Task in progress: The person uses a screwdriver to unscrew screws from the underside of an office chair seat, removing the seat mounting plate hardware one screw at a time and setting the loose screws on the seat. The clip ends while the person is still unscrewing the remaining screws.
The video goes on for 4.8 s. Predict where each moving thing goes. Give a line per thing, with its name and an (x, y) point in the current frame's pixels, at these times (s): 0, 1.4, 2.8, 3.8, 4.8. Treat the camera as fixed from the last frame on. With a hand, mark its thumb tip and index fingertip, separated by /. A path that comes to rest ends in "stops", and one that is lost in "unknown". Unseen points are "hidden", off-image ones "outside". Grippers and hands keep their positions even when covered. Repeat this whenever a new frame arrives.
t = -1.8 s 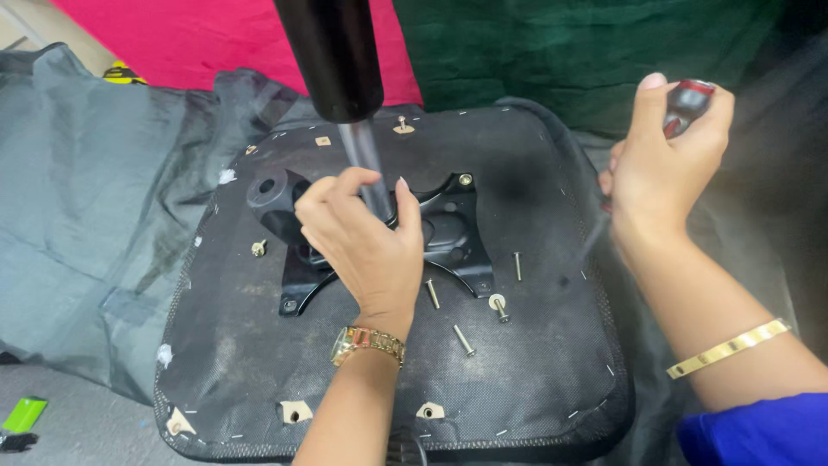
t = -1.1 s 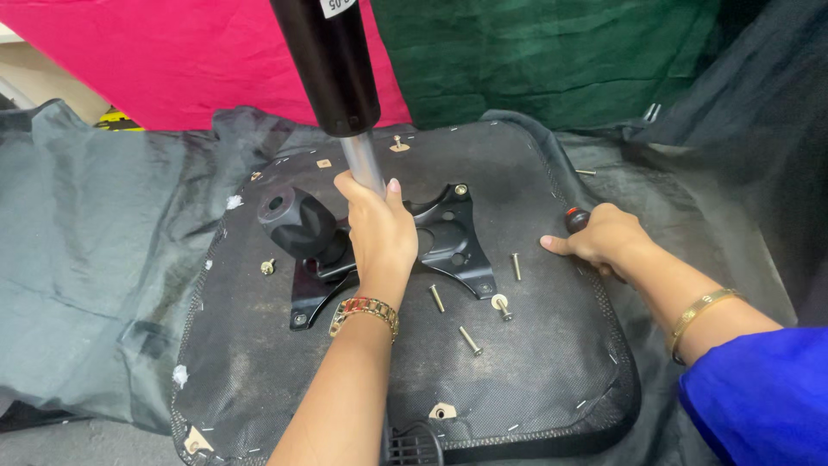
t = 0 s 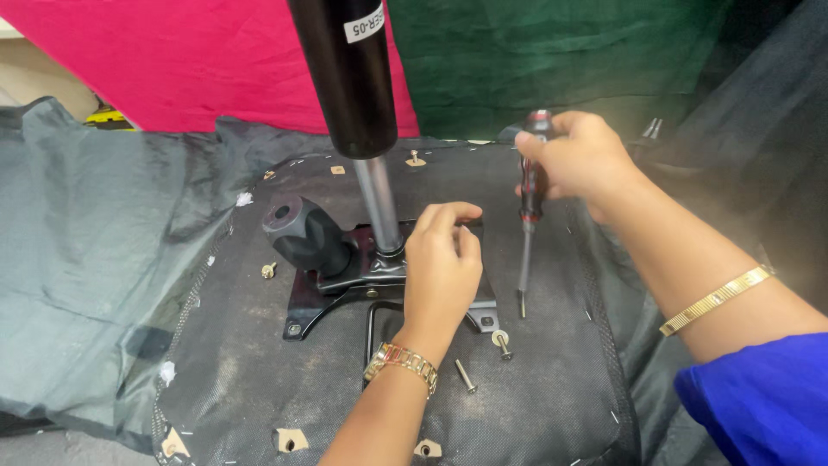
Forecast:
black and red screwdriver: (532, 194) (469, 142) (465, 142) (475, 128) (468, 129)
silver screw with washer: hidden (465, 208) (468, 215) (499, 170) (477, 158)
left hand: (458, 228)/(465, 209) (470, 178)/(461, 120) (482, 148)/(468, 142) (465, 127)/(464, 94) (470, 128)/(466, 102)
right hand: (526, 138)/(533, 141) (458, 128)/(466, 78) (456, 126)/(457, 90) (464, 103)/(464, 70) (457, 107)/(452, 76)

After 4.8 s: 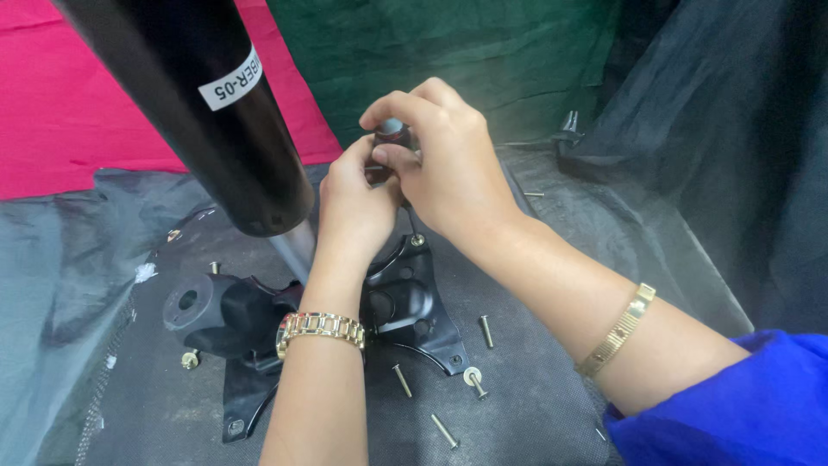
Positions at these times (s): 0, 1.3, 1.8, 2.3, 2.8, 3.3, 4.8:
black and red screwdriver: (401, 175) (407, 193) (407, 187) (405, 193) (409, 197) (410, 190) (412, 190)
silver screw with washer: (417, 239) (420, 274) (428, 271) (426, 275) (432, 274) (429, 269) (431, 267)
left hand: (403, 171)/(393, 141) (415, 186)/(393, 178) (416, 186)/(398, 164) (410, 167)/(399, 152) (421, 192)/(408, 178) (421, 194)/(404, 170) (391, 175)/(404, 149)
right hand: (382, 155)/(369, 122) (382, 164)/(379, 133) (383, 163)/(372, 131) (372, 169)/(373, 133) (375, 164)/(375, 139) (380, 163)/(374, 139) (398, 157)/(380, 122)

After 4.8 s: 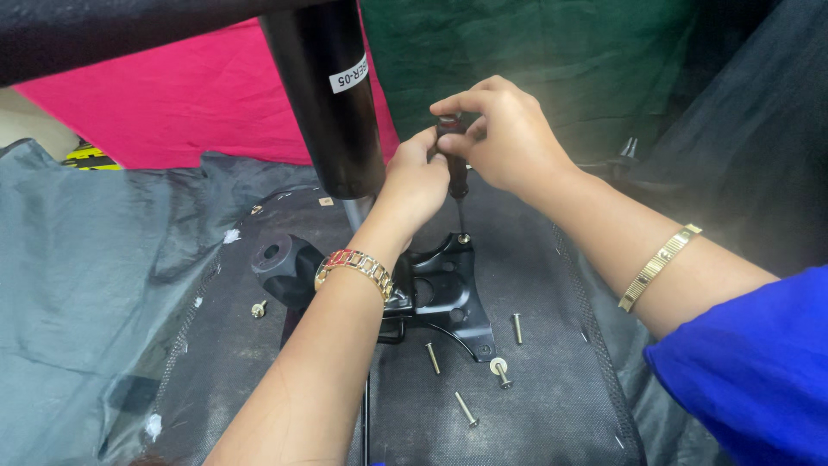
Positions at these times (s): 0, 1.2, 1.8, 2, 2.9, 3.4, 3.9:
left hand: (442, 156)/(455, 138) (460, 158)/(450, 134) (465, 155)/(454, 134) (465, 150)/(453, 127) (472, 146)/(452, 116) (463, 149)/(453, 137) (472, 153)/(459, 128)
right hand: (449, 141)/(439, 111) (439, 140)/(442, 119) (450, 143)/(437, 115) (450, 136)/(442, 109) (458, 124)/(445, 101) (449, 133)/(443, 103) (448, 131)/(448, 105)

